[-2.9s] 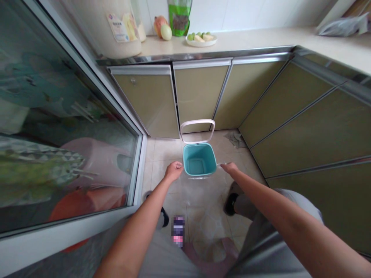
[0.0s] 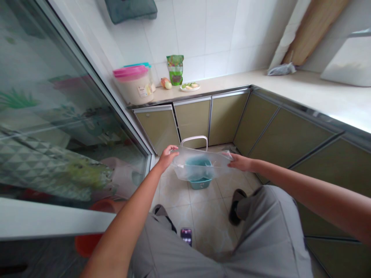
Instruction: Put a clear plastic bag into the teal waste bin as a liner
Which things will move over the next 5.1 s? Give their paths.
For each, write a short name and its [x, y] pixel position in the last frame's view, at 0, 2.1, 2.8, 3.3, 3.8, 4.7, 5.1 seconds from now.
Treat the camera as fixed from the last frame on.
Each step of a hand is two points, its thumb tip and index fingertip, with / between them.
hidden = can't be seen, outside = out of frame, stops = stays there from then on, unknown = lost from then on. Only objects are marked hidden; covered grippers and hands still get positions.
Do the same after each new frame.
left hand: [178, 153]/[177, 149] [192, 160]/[194, 159] [188, 177]/[190, 176] [185, 178]/[186, 180] [186, 182]/[185, 185] [184, 174]/[182, 169] [183, 170]/[183, 169]

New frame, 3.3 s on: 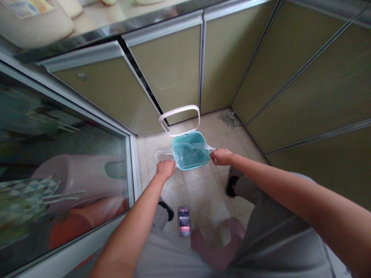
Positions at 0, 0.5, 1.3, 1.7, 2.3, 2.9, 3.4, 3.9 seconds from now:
left hand: [173, 167]/[175, 169] [175, 170]/[175, 173] [171, 161]/[168, 154] [170, 155]/[170, 154] [170, 144]/[172, 146] [172, 140]/[173, 142] [177, 140]/[176, 143] [164, 133]/[164, 134]
right hand: [215, 162]/[214, 162] [216, 161]/[215, 160] [205, 150]/[202, 143] [205, 143]/[204, 137] [205, 135]/[206, 135] [202, 131]/[205, 134] [199, 135]/[200, 138] [206, 125]/[205, 126]

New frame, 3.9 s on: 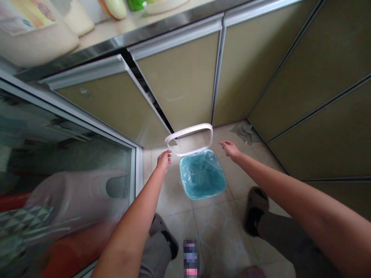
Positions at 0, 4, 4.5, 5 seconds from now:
left hand: [171, 151]/[171, 152] [188, 193]/[183, 176] stops

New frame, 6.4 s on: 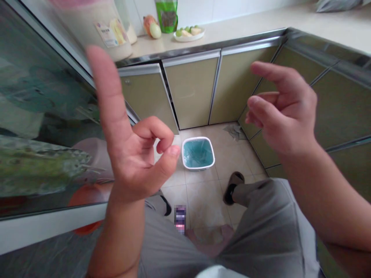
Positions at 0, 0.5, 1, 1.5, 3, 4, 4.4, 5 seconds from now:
white hinged rim of the teal bin: [198, 153] [198, 153] [198, 153] [198, 154] [195, 126] stops
left hand: [176, 135]/[131, 77] [187, 127]/[174, 106] [178, 137]/[176, 127] [182, 173]/[184, 172] [186, 180]/[186, 169] unknown
right hand: [247, 96]/[251, 61] [206, 131]/[216, 107] [216, 137]/[215, 129] [212, 166]/[209, 165] [205, 114]/[206, 114] [216, 155]/[215, 157] unknown

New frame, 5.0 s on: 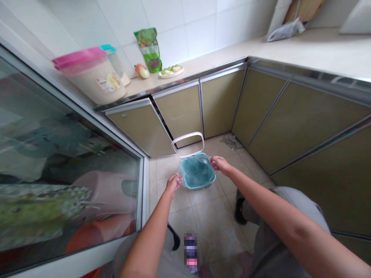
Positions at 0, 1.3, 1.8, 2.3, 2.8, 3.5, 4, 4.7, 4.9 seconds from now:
clear plastic bag: [197, 170] [213, 217] [211, 237] [212, 225] [209, 216] [206, 212] stops
white hinged rim of the teal bin: [188, 144] [188, 144] [188, 144] [188, 144] [188, 144] [188, 144] [191, 150] [199, 170] [198, 170]
left hand: [180, 174]/[180, 176] [151, 209]/[152, 208] [165, 198]/[165, 201] [178, 197]/[176, 197] [178, 191]/[176, 193] [176, 190]/[173, 187] [179, 192]/[177, 189] [182, 195]/[181, 191] [184, 196]/[183, 192]
right hand: [208, 158]/[211, 162] [273, 206]/[271, 208] [248, 189]/[251, 193] [226, 175]/[229, 177] [232, 181]/[233, 181] [213, 151]/[214, 151] [199, 143]/[199, 142] [212, 184]/[212, 184] [210, 183]/[209, 182]

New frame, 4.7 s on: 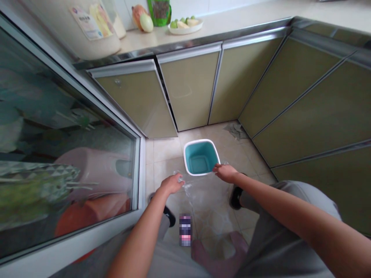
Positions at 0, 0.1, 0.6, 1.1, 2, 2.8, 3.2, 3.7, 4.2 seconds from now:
left hand: [183, 182]/[182, 177] [185, 183]/[184, 178] [188, 182]/[188, 185] [188, 184]/[184, 189] [153, 124]/[167, 146] [173, 164]/[171, 167] [177, 174]/[177, 174] [184, 185]/[184, 184] [183, 184]/[183, 183]
right hand: [216, 173]/[214, 172] [215, 172]/[212, 170] [232, 193]/[240, 200] [222, 186]/[228, 192] [340, 73]/[275, 130] [217, 162]/[222, 165] [213, 175]/[211, 172] [216, 173]/[213, 174] [215, 156]/[212, 156]

